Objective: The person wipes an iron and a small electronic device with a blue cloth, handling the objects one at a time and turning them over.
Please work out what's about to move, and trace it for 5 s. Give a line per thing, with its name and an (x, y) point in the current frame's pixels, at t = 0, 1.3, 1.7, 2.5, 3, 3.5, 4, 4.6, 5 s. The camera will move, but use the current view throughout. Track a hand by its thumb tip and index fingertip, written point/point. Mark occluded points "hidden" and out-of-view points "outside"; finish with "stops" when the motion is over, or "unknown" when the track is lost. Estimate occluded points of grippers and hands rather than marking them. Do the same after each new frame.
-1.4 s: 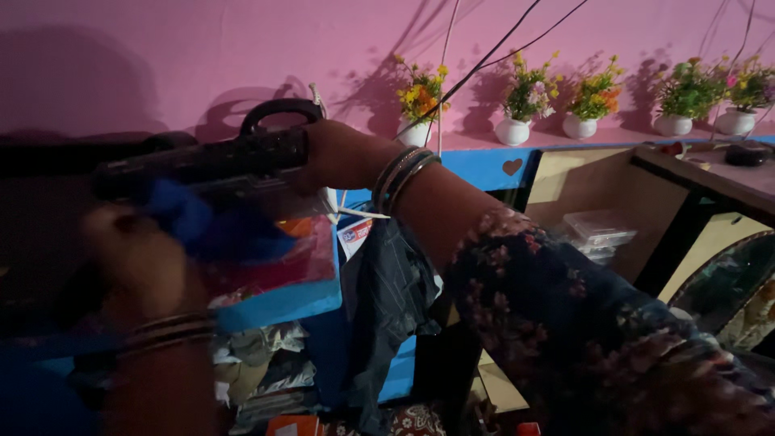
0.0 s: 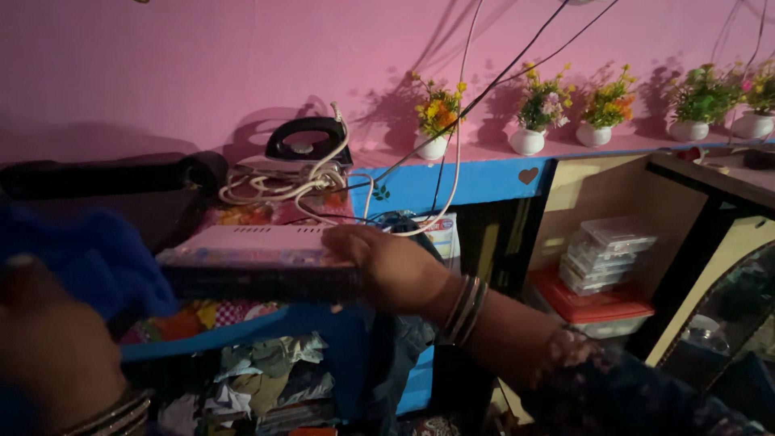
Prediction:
blue cloth: (85, 266) (290, 237) (258, 260) (250, 239) (301, 237) (234, 237) (334, 237) (296, 248) (223, 277)
white and black set-top box: (260, 259) (258, 265) (284, 266) (281, 266) (255, 264) (293, 262) (264, 270) (262, 263) (266, 253)
left hand: (34, 255)/(36, 257) (296, 232)/(271, 207) (250, 251)/(242, 256) (255, 237)/(246, 239) (295, 250)/(288, 242) (234, 252)/(224, 258) (337, 254)/(331, 242) (297, 265)/(285, 257) (234, 276)/(233, 240)
right hand: (340, 265)/(330, 234) (334, 254)/(322, 242) (322, 250)/(328, 248) (310, 251)/(313, 232) (309, 254)/(315, 236) (341, 278)/(356, 230) (337, 307)/(354, 241) (337, 301)/(341, 245) (314, 294)/(308, 242)

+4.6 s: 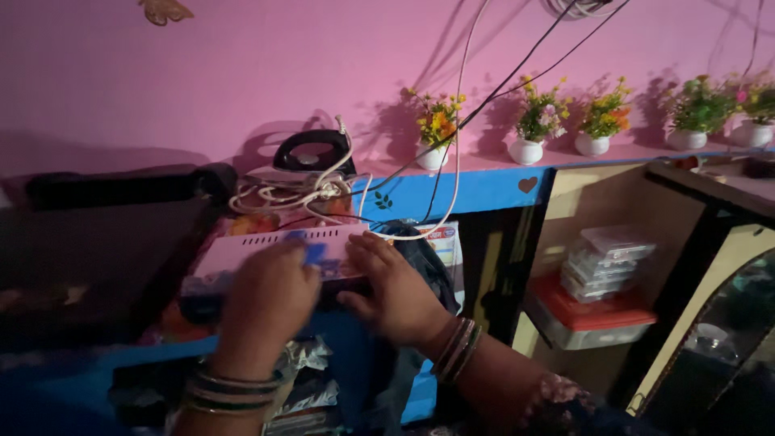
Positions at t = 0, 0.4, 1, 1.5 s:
blue cloth: (308, 251) (239, 276) (135, 260) (133, 253)
white and black set-top box: (276, 264) (280, 255) (293, 256) (293, 256)
left hand: (308, 267)/(297, 259) (250, 276)/(249, 243) (136, 255)/(140, 239) (123, 262)/(131, 255)
right hand: (345, 300)/(349, 248) (324, 293)/(319, 245) (150, 306)/(152, 261) (154, 301)/(149, 259)

